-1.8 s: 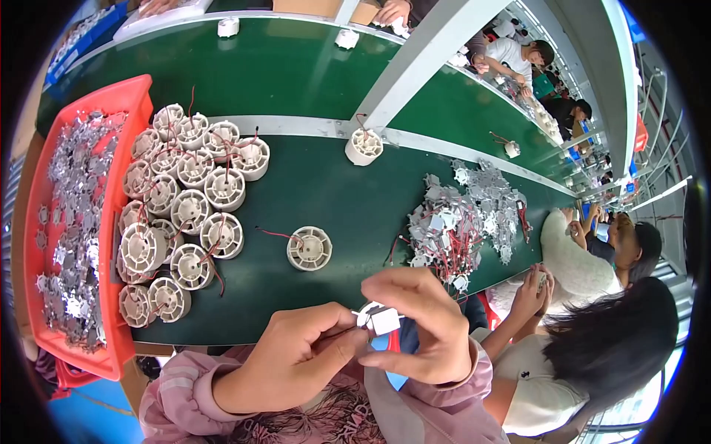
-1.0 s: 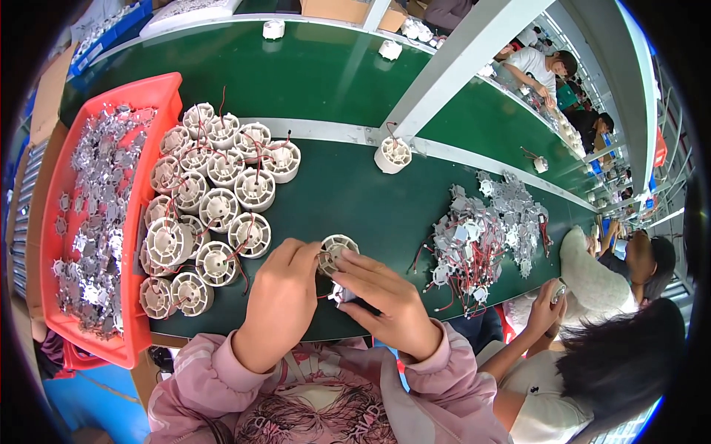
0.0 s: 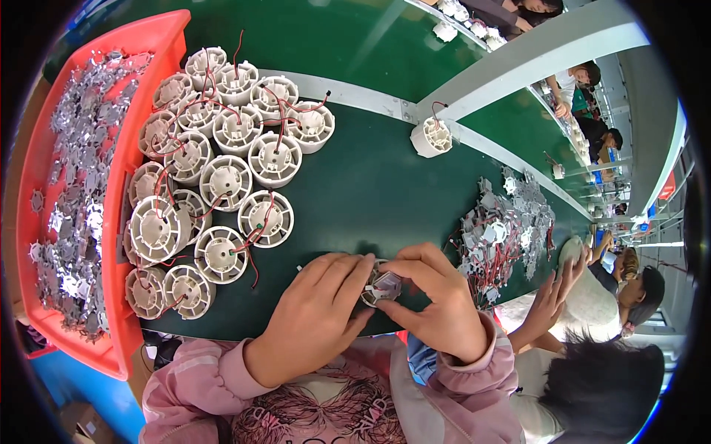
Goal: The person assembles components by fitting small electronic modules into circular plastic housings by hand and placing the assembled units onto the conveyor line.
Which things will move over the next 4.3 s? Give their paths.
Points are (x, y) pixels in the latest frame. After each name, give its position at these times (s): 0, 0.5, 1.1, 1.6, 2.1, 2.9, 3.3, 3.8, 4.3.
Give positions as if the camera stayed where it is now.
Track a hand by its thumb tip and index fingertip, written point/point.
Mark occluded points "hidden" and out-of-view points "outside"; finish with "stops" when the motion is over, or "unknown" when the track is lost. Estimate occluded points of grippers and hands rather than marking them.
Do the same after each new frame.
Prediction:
round white plastic housing: (378, 284) (379, 299) (381, 298) (380, 297) (380, 297) (395, 306) (389, 302) (383, 301) (383, 303)
small wired module with metal plate: (386, 286) (388, 301) (397, 311) (397, 312) (398, 313) (409, 308) (410, 305) (396, 308) (391, 305)
left hand: (365, 310)/(369, 263) (376, 322)/(379, 269) (374, 332)/(381, 279) (373, 330)/(381, 280) (370, 328)/(378, 281) (387, 329)/(394, 280) (385, 327)/(390, 275) stops
right hand: (385, 304)/(386, 267) (395, 320)/(390, 283) (394, 333)/(392, 296) (404, 329)/(394, 293) (401, 330)/(395, 293) (424, 326)/(412, 302) (409, 310)/(403, 270) (401, 306)/(385, 269) (393, 308)/(395, 277)

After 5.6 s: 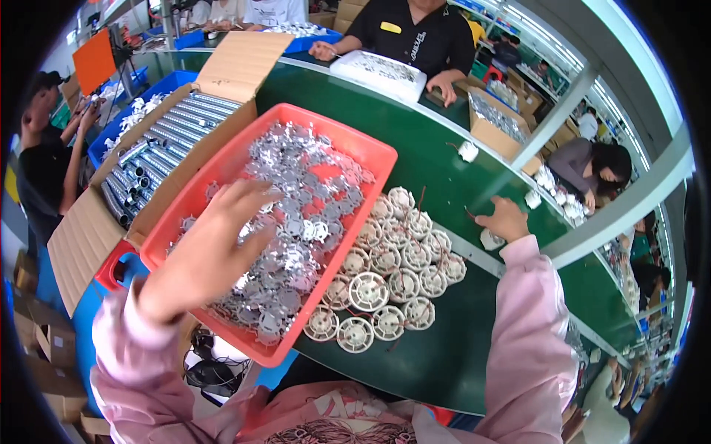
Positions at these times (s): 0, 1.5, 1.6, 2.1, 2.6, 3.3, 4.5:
round white plastic housing: (491, 239) hidden hidden hidden hidden hidden (570, 290)
handful of metal plates: hidden hidden hidden hidden (265, 183) (272, 150) (487, 147)
left hand: (272, 240)/(281, 205) (248, 290)/(238, 217) (240, 314)/(241, 243) (238, 228)/(213, 197) (253, 190)/(246, 178) (263, 170)/(263, 169) (470, 133)/(467, 119)
right hand: (476, 217)/(491, 198) (288, 231)/(266, 207) (294, 243)/(265, 213) (297, 173)/(300, 144) (273, 175)/(300, 156) (264, 166)/(285, 153) (500, 157)/(503, 150)

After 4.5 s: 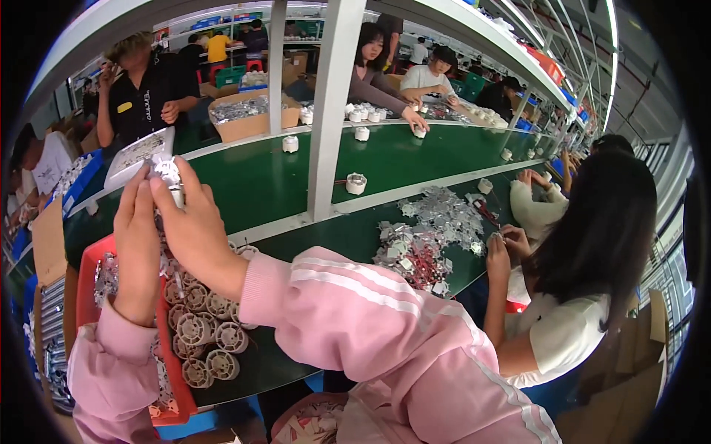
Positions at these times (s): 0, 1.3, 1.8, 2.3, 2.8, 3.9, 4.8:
handful of metal plates: (164, 178) (452, 212) hidden hidden hidden hidden hidden
left hand: (144, 185)/(150, 171) (445, 212)/(449, 199) (413, 196)/(416, 185) (250, 412)/(250, 352) (311, 381)/(317, 357) (319, 343)/(333, 324) (310, 373)/(309, 350)
right hand: (159, 183)/(184, 163) (458, 204)/(462, 194) (439, 264)/(438, 256) (379, 316)/(378, 308) (458, 198)/(460, 187) (417, 213)/(415, 206) (415, 219)/(411, 209)

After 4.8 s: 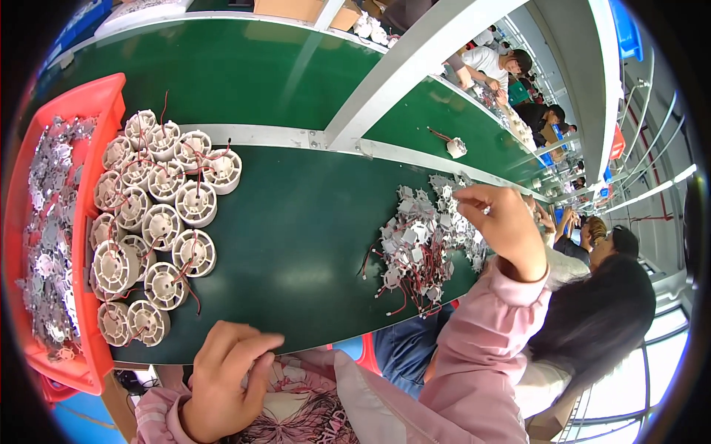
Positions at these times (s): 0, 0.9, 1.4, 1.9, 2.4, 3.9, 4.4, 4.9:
small wired module with metal plate: hidden hidden hidden (411, 277) (409, 282) (330, 361) (300, 348) (300, 353)
left hand: (265, 367)/(272, 340) (361, 310)/(368, 260) (370, 273)/(371, 217) (376, 277)/(375, 219) (374, 309)/(390, 268) (307, 366)/(314, 364) (279, 352)/(287, 347) (279, 356)/(285, 352)
right hand: (457, 212)/(456, 197) (369, 217)/(410, 194) (426, 261)/(440, 253) (423, 283)/(430, 265) (416, 290)/(425, 274) (440, 195)/(436, 181) (454, 194)/(455, 186) (437, 235)/(427, 216)

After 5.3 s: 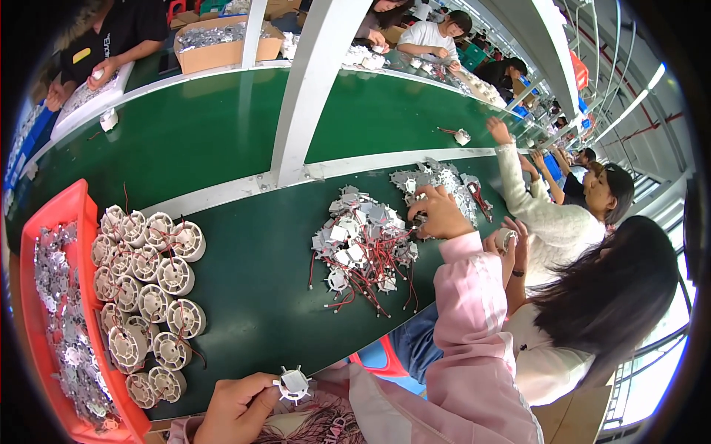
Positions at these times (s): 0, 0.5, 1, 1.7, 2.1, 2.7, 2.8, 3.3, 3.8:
small wired module with metal plate: (292, 384) (300, 388) (303, 393) (294, 379) (278, 365) (267, 394) (261, 392) (290, 390) (352, 405)
round white plastic housing: (127, 346) (127, 346) (127, 346) (127, 346) (127, 346) (127, 346) (127, 346) (127, 346) (235, 363)
left hand: (274, 392)/(280, 388) (277, 396)/(281, 392) (283, 404)/(289, 400) (274, 391)/(281, 384) (265, 379)/(273, 371) (250, 405)/(256, 394) (250, 406)/(253, 396) (215, 395)/(191, 373) (254, 367)/(217, 340)
right hand: (423, 234)/(410, 217) (398, 203)/(396, 186) (376, 185)/(379, 165) (349, 195)/(359, 193) (346, 215)/(343, 179) (280, 415)/(256, 377) (275, 414)/(248, 377) (297, 410)/(269, 379) (363, 417)/(324, 392)

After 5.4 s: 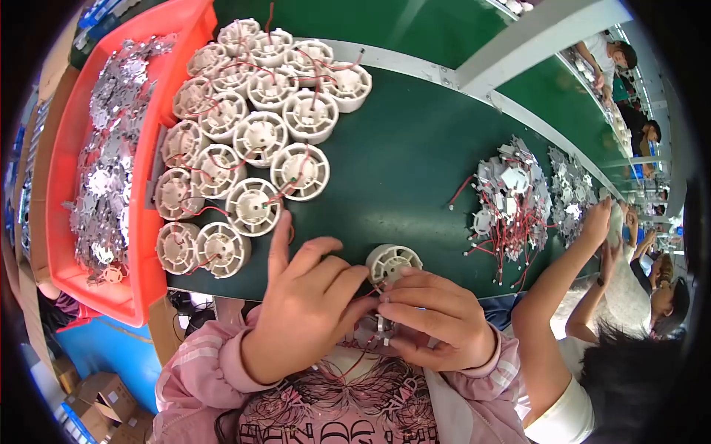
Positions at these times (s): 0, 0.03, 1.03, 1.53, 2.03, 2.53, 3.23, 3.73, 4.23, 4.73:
small wired module with metal plate: (381, 327) (382, 326) (412, 282) (407, 284) (408, 291) (407, 294) (407, 289) (405, 292) (412, 284) (410, 290)
round white plastic housing: (394, 268) (394, 268) (397, 267) (395, 278) (395, 277) (394, 283) (396, 283) (399, 285) (408, 280) (406, 286)
left hand: (356, 297)/(358, 278) (358, 298)/(361, 280) (344, 319)/(383, 274) (374, 304)/(381, 285) (357, 276)/(375, 260) (350, 295)/(382, 261) (383, 311)/(393, 249) (387, 313)/(390, 256) (397, 306)/(394, 252) (393, 312)/(391, 258)
right hand: (398, 338)/(384, 308) (398, 338)/(383, 307) (417, 302)/(409, 264) (417, 304)/(412, 264) (409, 313)/(407, 267) (412, 314)/(406, 269) (413, 311)/(410, 267) (411, 317)/(410, 273) (418, 303)/(413, 268) (424, 293)/(418, 275)

